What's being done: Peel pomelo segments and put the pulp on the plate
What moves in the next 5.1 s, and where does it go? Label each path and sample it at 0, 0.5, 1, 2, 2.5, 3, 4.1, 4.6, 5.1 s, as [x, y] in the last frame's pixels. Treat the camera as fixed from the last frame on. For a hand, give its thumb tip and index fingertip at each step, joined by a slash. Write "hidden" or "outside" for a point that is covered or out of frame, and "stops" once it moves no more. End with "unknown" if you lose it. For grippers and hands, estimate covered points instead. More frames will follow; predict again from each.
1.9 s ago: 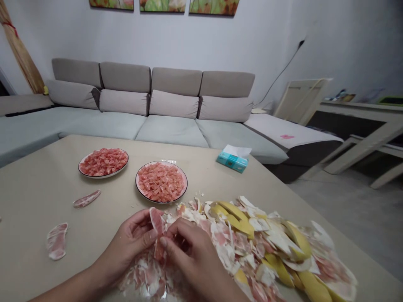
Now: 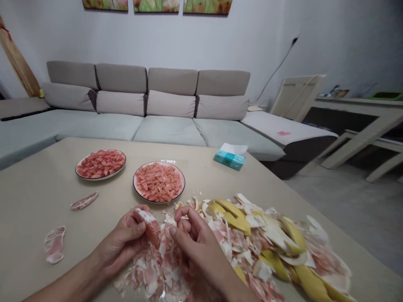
pink pomelo segment: [151, 228] [155, 232] [157, 237] [159, 243] [154, 243] [149, 236] [152, 229] [157, 235] [154, 240]
left hand: [148, 223]/[145, 209] [157, 231]/[152, 213] [159, 232]/[152, 221] [154, 233]/[165, 224] [158, 233]/[164, 223] [155, 224]/[161, 215] [154, 224]/[154, 228] [159, 236]/[161, 234] [159, 230]/[166, 231]
right hand: [169, 222]/[176, 223] [160, 232]/[161, 236] [162, 236]/[160, 239] [167, 242]/[167, 240] [171, 241]/[173, 239] [163, 240]/[169, 245] [169, 231]/[166, 218] [171, 235]/[163, 233] [179, 232]/[167, 229]

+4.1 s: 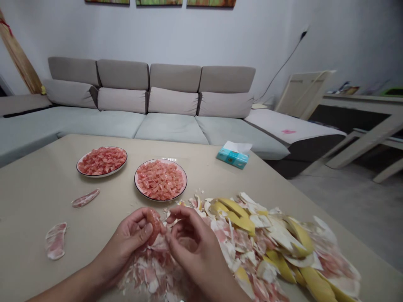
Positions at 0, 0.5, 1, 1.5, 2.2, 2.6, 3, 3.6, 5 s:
pink pomelo segment: [154, 227] [159, 234] [156, 239] [158, 237] [159, 236] [159, 238] [157, 238] [158, 238] [161, 238]
left hand: [156, 223]/[156, 226] [161, 235]/[162, 233] [160, 229]/[168, 230] [165, 243]/[167, 236] [153, 238]/[165, 228] [151, 239]/[164, 230] [151, 239]/[163, 233] [157, 233]/[159, 227] [159, 237]/[164, 236]
right hand: [170, 230]/[168, 217] [173, 234]/[165, 232] [181, 231]/[169, 228] [177, 230]/[190, 246] [180, 223]/[183, 234] [168, 251]/[160, 231] [168, 241]/[161, 241] [170, 231]/[169, 232] [166, 236]/[162, 235]

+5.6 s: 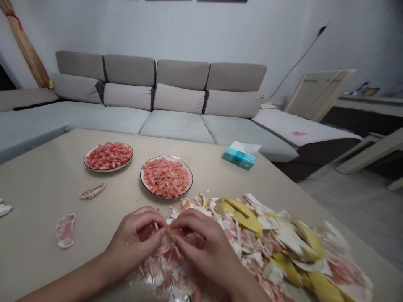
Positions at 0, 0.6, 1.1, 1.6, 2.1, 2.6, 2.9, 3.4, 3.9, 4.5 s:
pink pomelo segment: [165, 235] [157, 231] [156, 233] [148, 212] [152, 178] [143, 183] [149, 178] [156, 159] [147, 213] [161, 218]
left hand: [162, 229]/[168, 231] [171, 239]/[171, 222] [170, 232]/[168, 229] [163, 207]/[162, 207] [165, 169]/[160, 171] [150, 166]/[150, 170] [163, 166]/[165, 164] [160, 151]/[160, 152] [150, 187]/[156, 183] [166, 222]/[165, 204]
right hand: [175, 234]/[171, 230] [174, 229]/[172, 224] [170, 230]/[169, 235] [178, 217]/[179, 215] [160, 169]/[157, 167] [159, 163]/[160, 166] [156, 158]/[158, 161] [168, 154]/[167, 155] [163, 216]/[162, 218] [168, 230]/[175, 241]

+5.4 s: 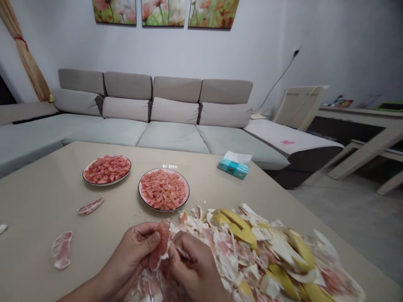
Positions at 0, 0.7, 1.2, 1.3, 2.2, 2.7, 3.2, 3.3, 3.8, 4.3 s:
pink pomelo segment: [160, 244] [153, 227] [161, 231] [163, 232] [163, 239] [163, 242] [156, 227] [155, 224] [159, 230] [159, 242]
left hand: [164, 233]/[167, 237] [154, 216]/[156, 214] [165, 234]/[166, 226] [166, 236]/[164, 228] [170, 245]/[168, 238] [168, 246]/[167, 242] [162, 227]/[162, 228] [161, 226]/[162, 226] [166, 237]/[164, 232] [173, 250]/[168, 242]
right hand: [170, 247]/[177, 265] [179, 242]/[186, 262] [173, 248]/[176, 268] [175, 246]/[179, 264] [171, 246]/[171, 241] [171, 242]/[172, 242] [176, 212]/[178, 212] [176, 198]/[176, 197] [170, 229]/[167, 222] [165, 250]/[168, 245]

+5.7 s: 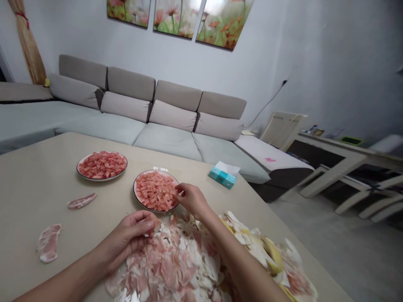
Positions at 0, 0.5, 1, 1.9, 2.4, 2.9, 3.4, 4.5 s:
pink pomelo segment: [153, 225] [157, 231] [158, 238] [155, 233] [145, 213] [144, 214] [145, 213] [141, 206]
left hand: [157, 222]/[155, 225] [163, 233]/[158, 232] [162, 241]/[158, 238] [161, 237]/[157, 234] [149, 213]/[147, 213] [149, 211]/[148, 213] [150, 212]/[149, 213] [142, 206]/[141, 201]
right hand: [179, 195]/[175, 191] [159, 244]/[158, 234] [163, 246]/[160, 243] [170, 227]/[170, 232] [166, 180]/[163, 179] [178, 190]/[174, 190] [165, 194]/[163, 194] [150, 202]/[150, 204]

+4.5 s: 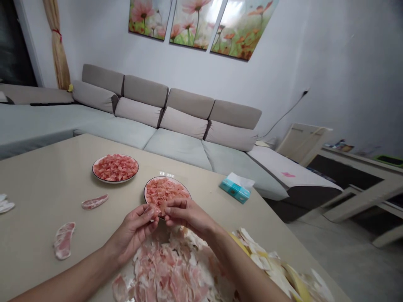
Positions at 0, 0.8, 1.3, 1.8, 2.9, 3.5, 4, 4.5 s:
pink pomelo segment: [154, 213] [157, 220] [156, 216] [157, 219] [166, 236] [163, 226] [159, 219] [163, 236]
left hand: [155, 213]/[154, 208] [161, 220]/[160, 217] [158, 217]/[158, 212] [161, 220]/[161, 213] [172, 239]/[168, 232] [166, 229]/[164, 223] [163, 224]/[161, 215] [173, 244]/[168, 234]
right hand: [165, 211]/[163, 213] [166, 217]/[166, 220] [174, 203]/[171, 203] [180, 199]/[172, 197] [173, 243]/[168, 233] [179, 229]/[179, 233] [169, 211]/[166, 206] [171, 240]/[168, 241]

